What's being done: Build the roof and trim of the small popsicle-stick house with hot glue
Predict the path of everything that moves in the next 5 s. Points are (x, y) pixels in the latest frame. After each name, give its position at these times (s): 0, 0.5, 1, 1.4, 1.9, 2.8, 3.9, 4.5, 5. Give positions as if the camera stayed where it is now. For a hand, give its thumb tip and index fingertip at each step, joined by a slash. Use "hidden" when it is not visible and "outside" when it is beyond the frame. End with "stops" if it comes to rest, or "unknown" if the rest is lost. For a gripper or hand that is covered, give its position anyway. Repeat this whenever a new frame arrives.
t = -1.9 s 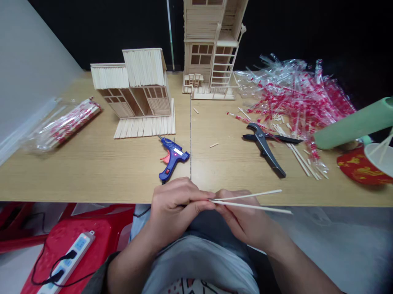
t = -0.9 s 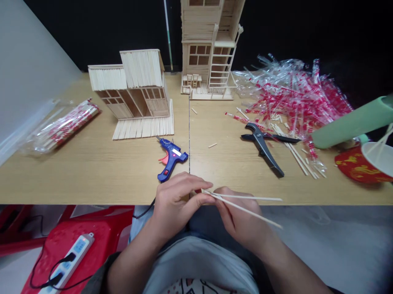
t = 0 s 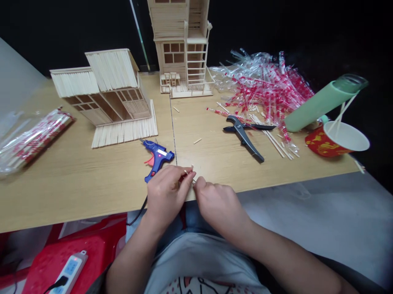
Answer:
split wooden stick: (190, 176) (190, 178) (189, 178) (188, 179) (181, 179) (178, 197) (196, 189) (194, 195) (196, 194)
split wooden stick: hidden hidden hidden hidden (188, 170) (235, 138) stops
white-handled craft knife: (195, 181) hidden hidden hidden (189, 181) (200, 179) (205, 185) (204, 189) (210, 187)
left hand: (193, 174)/(193, 175) (192, 176)/(193, 176) (192, 177)/(193, 177) (191, 179)/(192, 179) (184, 178)/(184, 179) (176, 200)/(178, 202) (200, 189)/(202, 199) (197, 195)/(200, 207) (199, 197)/(203, 212)
right hand: (206, 189)/(201, 190) (206, 191)/(199, 191) (204, 192)/(199, 189) (202, 191)/(199, 188) (203, 191)/(198, 189) (201, 172)/(194, 188) (206, 188)/(204, 191) (205, 196)/(209, 200) (214, 187)/(215, 189)

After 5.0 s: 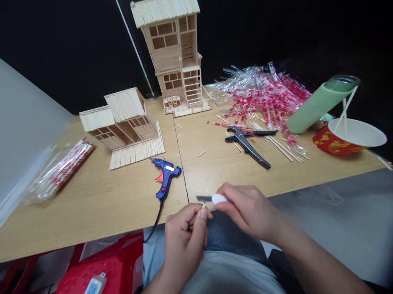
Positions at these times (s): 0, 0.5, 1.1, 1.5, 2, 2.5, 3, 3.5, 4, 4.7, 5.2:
split wooden stick: (204, 207) (206, 211) (205, 200) (202, 205) (204, 205) (206, 187) (190, 182) (193, 175) (206, 189) (206, 190) (207, 196)
white-handled craft knife: (217, 198) (237, 166) (217, 189) (213, 197) (222, 177) (238, 170) (223, 190) (222, 194) (222, 179) (226, 171) (234, 163)
left hand: (206, 210)/(212, 224) (206, 216)/(212, 233) (206, 205)/(210, 217) (203, 210)/(208, 224) (204, 213)/(209, 226) (189, 201)/(197, 193) (198, 184)/(204, 187) (201, 188)/(206, 201) (204, 203)/(201, 223) (202, 206)/(199, 228) (201, 211)/(197, 233)
right hand: (220, 198)/(222, 201) (236, 172)/(237, 178) (217, 193)/(219, 196) (216, 200)/(219, 203) (226, 175)/(217, 184) (223, 171)/(227, 180) (211, 191)/(213, 204) (221, 195)/(215, 207) (219, 186)/(221, 189) (221, 183)/(224, 186) (234, 168)/(236, 173)

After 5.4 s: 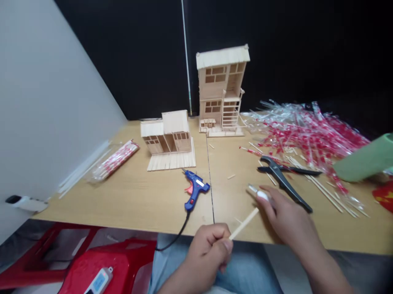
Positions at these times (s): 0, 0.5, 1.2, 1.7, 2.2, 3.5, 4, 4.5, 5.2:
split wooden stick: (243, 225) (199, 183) (169, 111) stops
left hand: (233, 238)/(224, 258) (183, 192)/(172, 202) (150, 116)/(152, 119) (157, 114)/(159, 117) stops
right hand: (262, 196)/(263, 189) (217, 179)/(209, 173) (184, 108)/(187, 113) (182, 110)/(185, 114) (183, 108)/(185, 113) (182, 107)/(186, 114) stops

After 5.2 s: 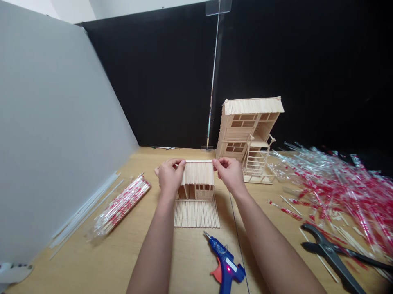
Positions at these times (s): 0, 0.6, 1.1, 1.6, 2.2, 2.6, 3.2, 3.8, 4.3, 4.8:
split wooden stick: (198, 161) (198, 161) (197, 160) (201, 158) (176, 199) (169, 204) (168, 203) (169, 203) (169, 200) (169, 198)
left hand: (184, 160)/(184, 163) (184, 160)/(184, 162) (184, 160)/(183, 161) (186, 160)/(182, 158) (184, 198)/(182, 201) (175, 201)/(173, 202) stops
right hand: (213, 158)/(215, 167) (214, 159)/(215, 161) (212, 159)/(210, 160) (224, 156)/(221, 158) (224, 174)/(221, 175) (213, 167)/(209, 165) (214, 165)/(211, 163) (216, 163)/(214, 162) (221, 157)/(219, 157) (217, 160)/(216, 161)

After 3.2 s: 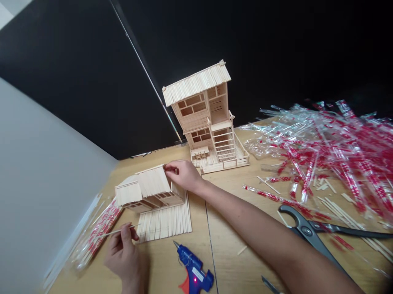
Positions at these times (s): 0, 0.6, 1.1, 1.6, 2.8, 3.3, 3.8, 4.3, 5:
right hand: (167, 172)/(163, 171) (166, 170)/(164, 169) (176, 159)/(173, 160) (169, 165)/(169, 167) (165, 172)/(162, 170) (166, 170)/(163, 170) (162, 170)/(159, 166) (163, 171)/(159, 168) (160, 178)/(158, 171)

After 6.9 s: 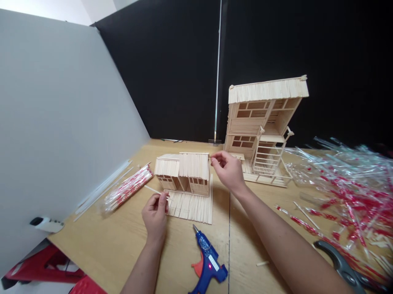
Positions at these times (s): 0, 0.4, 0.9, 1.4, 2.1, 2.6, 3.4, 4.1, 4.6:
split wooden stick: (157, 192) (156, 202) outside outside (207, 225) (197, 226) (184, 200) (180, 199) (178, 196)
blue hot glue gun: (209, 261) (209, 261) (210, 257) (231, 253) (237, 192) (222, 188) (212, 200) stops
left hand: (165, 194)/(168, 196) (163, 208)/(167, 217) outside outside (208, 228)/(214, 233) (197, 222)/(201, 224) (183, 199)/(185, 198) (179, 197)/(181, 196) (177, 196)/(178, 195)
right hand: (213, 158)/(212, 159) (202, 204)/(212, 213) (189, 291)/outside (204, 277)/(204, 274) (204, 210)/(216, 198) (192, 206)/(202, 196) (198, 211)/(191, 222) (199, 211)/(194, 227) (197, 212)/(195, 228)

